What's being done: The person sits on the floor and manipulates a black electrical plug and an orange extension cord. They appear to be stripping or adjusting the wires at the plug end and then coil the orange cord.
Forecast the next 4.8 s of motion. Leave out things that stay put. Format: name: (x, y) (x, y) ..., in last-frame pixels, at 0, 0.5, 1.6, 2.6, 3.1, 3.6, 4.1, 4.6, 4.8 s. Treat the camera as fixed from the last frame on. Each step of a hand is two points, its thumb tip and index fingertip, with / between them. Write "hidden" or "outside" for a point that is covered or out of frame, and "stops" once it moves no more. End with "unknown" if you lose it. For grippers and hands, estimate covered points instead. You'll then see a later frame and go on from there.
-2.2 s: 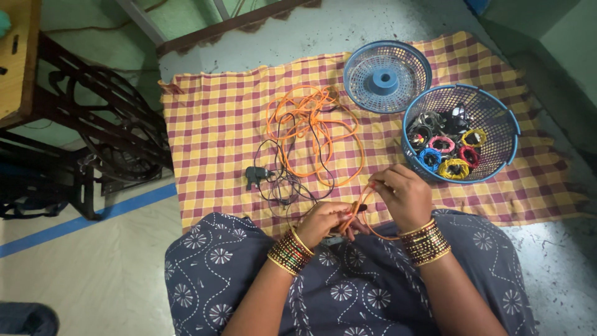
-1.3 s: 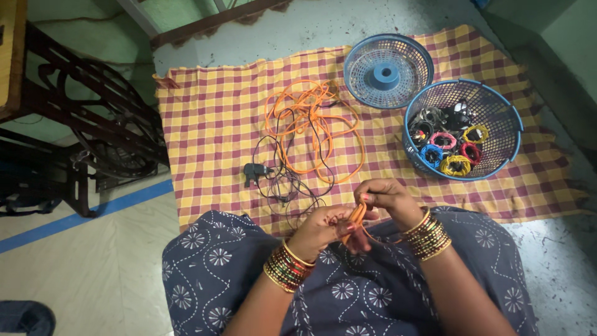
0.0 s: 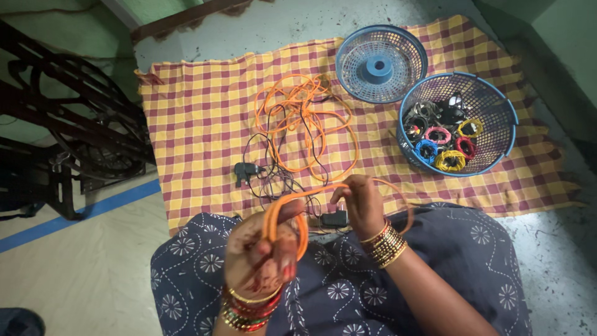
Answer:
orange cable: (285, 224) (252, 172) (319, 184) (358, 217) (344, 206) (278, 180) (260, 173) (273, 177) (295, 183)
left hand: (260, 239)/(287, 207) (235, 177)/(243, 149) (321, 192)/(326, 183) (350, 230)/(355, 222) (335, 212)/(352, 211) (249, 178)/(274, 159) (236, 171)/(255, 159) (253, 171)/(266, 177) (280, 181)/(297, 181)
right hand: (345, 185)/(346, 183) (328, 206)/(330, 203) (365, 192)/(358, 208) (374, 177)/(371, 191) (350, 196)/(344, 201) (323, 230)/(312, 236) (318, 231)/(307, 237) (350, 212)/(350, 211) (364, 183)/(365, 183)

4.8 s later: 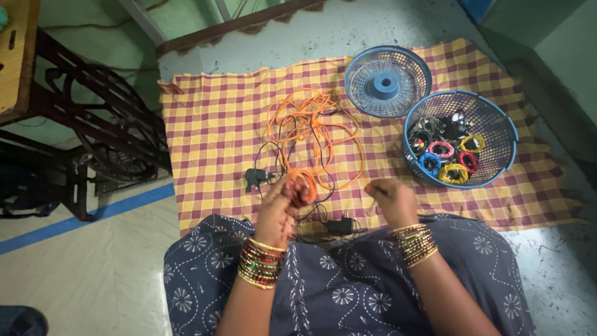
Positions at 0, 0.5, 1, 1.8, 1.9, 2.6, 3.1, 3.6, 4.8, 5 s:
orange cable: (302, 186) (343, 202) (345, 200) (323, 189) (321, 187) (311, 187) (327, 208) (333, 206) (318, 202) (304, 198)
left hand: (288, 181)/(304, 183) (330, 199)/(341, 204) (332, 196)/(342, 202) (317, 197)/(317, 191) (312, 191)/(314, 188) (307, 186)/(310, 185) (315, 200)/(323, 205) (330, 203)/(334, 195) (304, 197)/(308, 186) (288, 193)/(290, 178)
right hand: (369, 189)/(370, 189) (373, 179)/(366, 175) (358, 188)/(352, 180) (355, 200)/(346, 193) (374, 191)/(366, 184) (408, 170)/(412, 158) (359, 194)/(352, 193) (353, 195)/(348, 197) (361, 184)/(364, 178) (369, 176)/(368, 170)

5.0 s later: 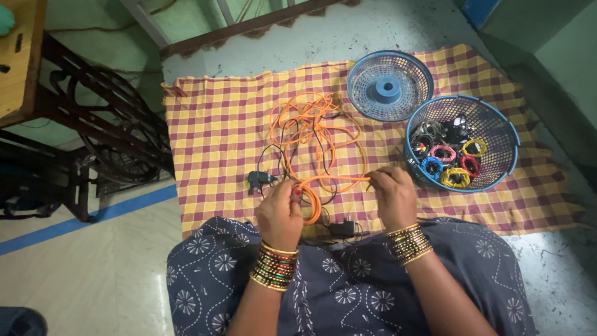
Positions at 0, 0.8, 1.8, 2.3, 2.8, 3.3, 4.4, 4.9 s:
orange cable: (308, 202) (341, 207) (294, 184) (335, 203) (351, 223) (333, 202) (340, 208) (336, 200)
left hand: (292, 196)/(294, 181) (329, 197)/(328, 187) (289, 186)/(289, 177) (322, 204)/(328, 186) (349, 220)/(339, 214) (328, 196)/(321, 196) (333, 202)/(325, 204) (330, 200)/(321, 197)
right hand: (372, 180)/(371, 174) (363, 196)/(359, 192) (399, 178)/(394, 185) (432, 166)/(423, 174) (430, 164)/(419, 171) (381, 184)/(380, 185) (354, 205)/(337, 201) (340, 216)/(333, 206)

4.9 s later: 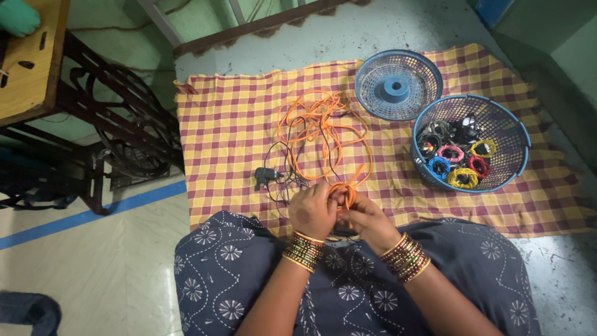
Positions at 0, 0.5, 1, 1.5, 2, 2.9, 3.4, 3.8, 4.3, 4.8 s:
orange cable: (342, 196) (314, 184) (359, 212) (348, 209) (353, 211) (349, 205) (338, 192) (341, 192) (350, 204) (355, 215)
left hand: (336, 196)/(328, 193) (309, 176)/(305, 179) (352, 211)/(348, 200) (344, 197)/(335, 197) (346, 200)/(339, 199) (339, 196)/(333, 190) (326, 187)/(321, 185) (326, 189)/(332, 191) (366, 214)/(350, 191) (351, 202)/(347, 203)
right hand: (346, 213)/(339, 202) (387, 186)/(387, 185) (397, 178)/(395, 175) (398, 180)/(393, 172) (363, 200)/(363, 192) (369, 192)/(342, 199) (353, 206)/(348, 202) (384, 192)/(379, 193) (386, 195)/(381, 187) (362, 203)/(363, 198)

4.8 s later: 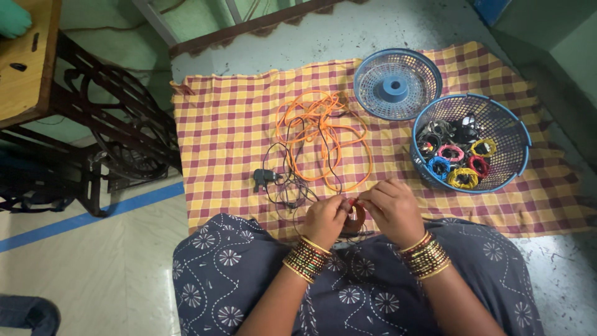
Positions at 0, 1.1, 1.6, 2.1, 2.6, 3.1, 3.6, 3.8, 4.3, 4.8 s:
orange cable: (354, 215) (349, 208) (346, 203) stops
left hand: (351, 201)/(346, 203) (345, 196)/(340, 196) (359, 213)/(344, 202) (356, 212)/(346, 197) (356, 212)/(349, 197) (356, 215)/(349, 198) (360, 215)/(350, 198) (359, 214)/(347, 195) (359, 221)/(353, 195) (353, 219)/(346, 197)

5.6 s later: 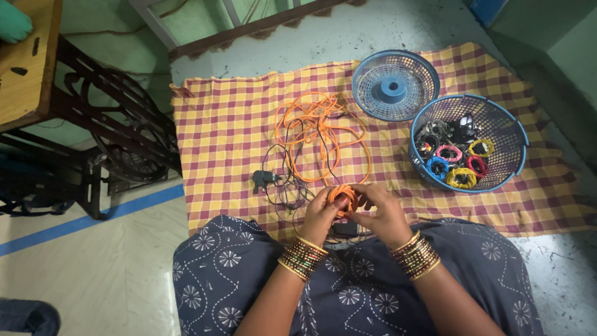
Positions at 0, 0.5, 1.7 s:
left hand: (341, 201)/(344, 191) (340, 196)/(338, 194) (341, 197)/(330, 199)
right hand: (349, 215)/(351, 186) (351, 218)/(349, 199) (345, 213)/(346, 207)

